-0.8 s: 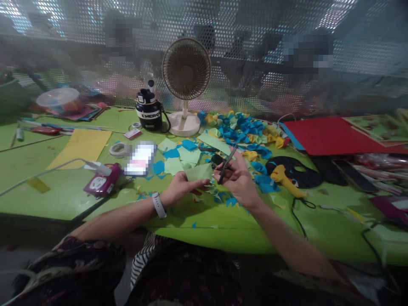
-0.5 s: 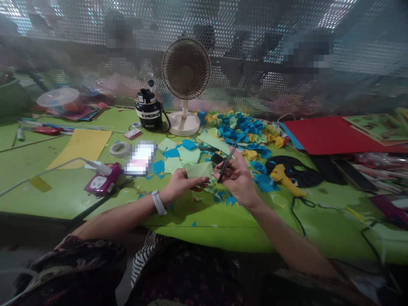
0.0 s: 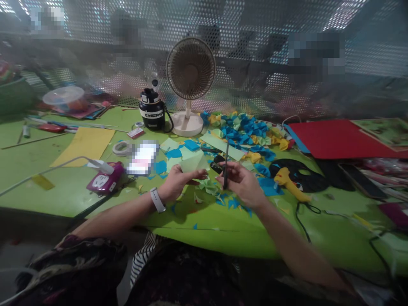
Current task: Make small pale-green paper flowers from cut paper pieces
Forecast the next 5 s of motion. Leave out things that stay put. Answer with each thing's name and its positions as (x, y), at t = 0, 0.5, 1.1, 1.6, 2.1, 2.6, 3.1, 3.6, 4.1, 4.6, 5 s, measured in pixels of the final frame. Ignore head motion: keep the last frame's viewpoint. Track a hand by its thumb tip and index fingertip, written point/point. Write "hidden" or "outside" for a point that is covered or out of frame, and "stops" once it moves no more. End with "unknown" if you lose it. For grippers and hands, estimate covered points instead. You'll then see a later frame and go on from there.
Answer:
black-handled scissors: (226, 166) (217, 183) (213, 181) stops
left hand: (205, 171)/(203, 172) (200, 163)/(199, 166) (203, 169)/(201, 170) (203, 169)/(201, 171) (203, 169)/(201, 171) (203, 168)/(201, 170) (203, 169)/(202, 172) (203, 168)/(201, 171) (203, 167)/(201, 171) (198, 162)/(196, 166) (199, 163)/(196, 168)
right hand: (215, 180)/(219, 166) (207, 195)/(212, 183) (205, 195)/(208, 184) stops

